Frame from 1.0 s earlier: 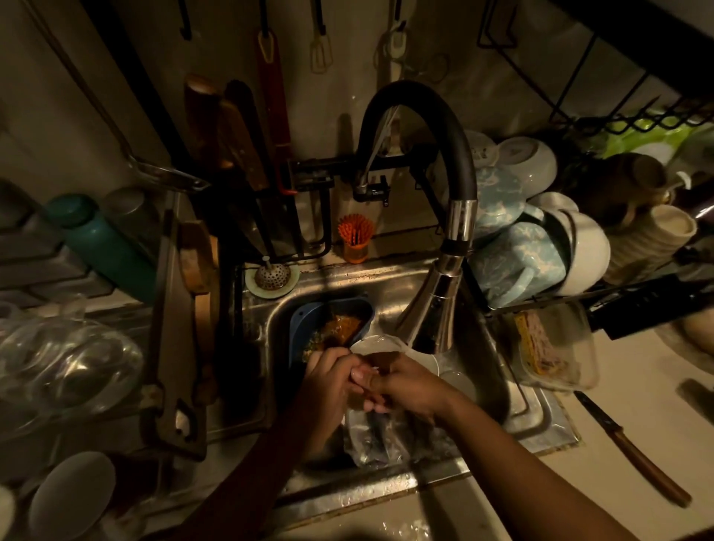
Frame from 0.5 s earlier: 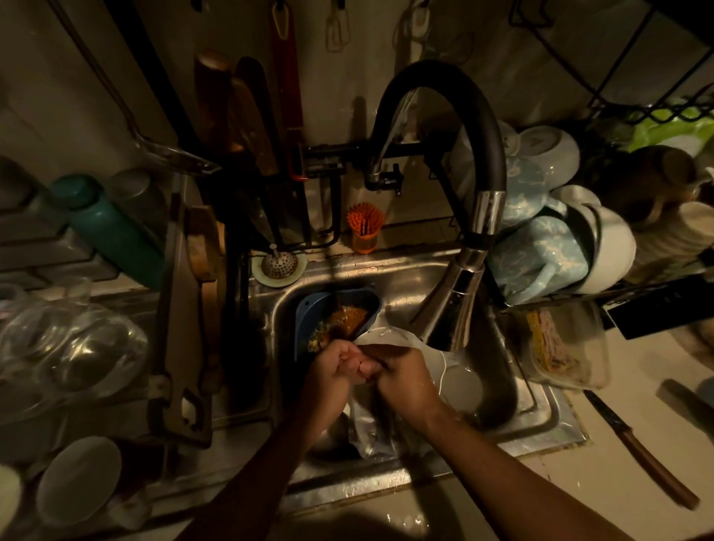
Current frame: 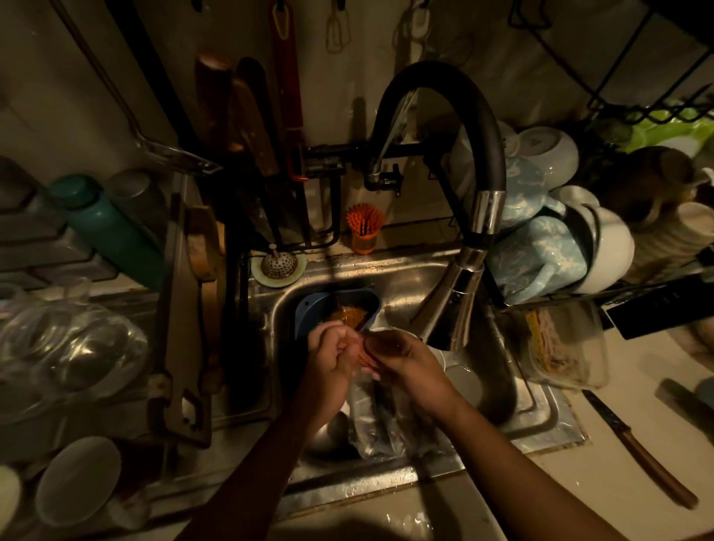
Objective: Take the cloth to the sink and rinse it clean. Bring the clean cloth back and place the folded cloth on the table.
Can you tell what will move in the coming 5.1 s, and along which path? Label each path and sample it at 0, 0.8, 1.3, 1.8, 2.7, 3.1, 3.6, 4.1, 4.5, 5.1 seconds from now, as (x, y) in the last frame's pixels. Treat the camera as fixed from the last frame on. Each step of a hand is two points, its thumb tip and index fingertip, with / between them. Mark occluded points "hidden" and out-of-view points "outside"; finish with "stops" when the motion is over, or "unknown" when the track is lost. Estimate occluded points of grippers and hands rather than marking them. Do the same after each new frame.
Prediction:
orange-red cloth: (364, 356) (364, 371) (361, 363) (372, 367) (352, 372) (360, 367) (374, 367) (367, 373) (375, 371) (453, 427)
left hand: (359, 344)/(362, 342) (351, 361)/(366, 371) (358, 350)/(366, 349) (362, 373)/(366, 334) (336, 351)/(357, 356) (371, 382)/(363, 337) (364, 358)/(377, 341) (359, 371)/(380, 363) (361, 357)/(370, 348) (462, 463)/(465, 416)
right hand: (368, 347)/(366, 341) (379, 376)/(372, 375) (373, 362)/(368, 340) (375, 355)/(366, 348) (358, 364)/(348, 346) (372, 360)/(368, 343) (384, 361)/(377, 346) (378, 370)/(373, 355) (388, 363)/(387, 347) (468, 435)/(468, 405)

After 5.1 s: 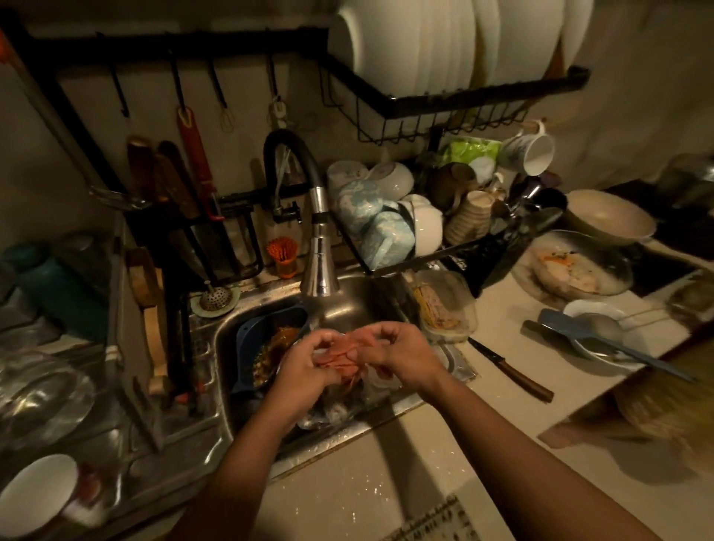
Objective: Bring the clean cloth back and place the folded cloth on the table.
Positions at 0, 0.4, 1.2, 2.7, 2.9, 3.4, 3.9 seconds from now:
orange-red cloth: (345, 356) (526, 429) hidden hidden hidden hidden hidden
left hand: (352, 376)/(350, 344) (508, 401)/(509, 394) unknown
right hand: (355, 358)/(357, 342) (521, 420)/(542, 418) unknown

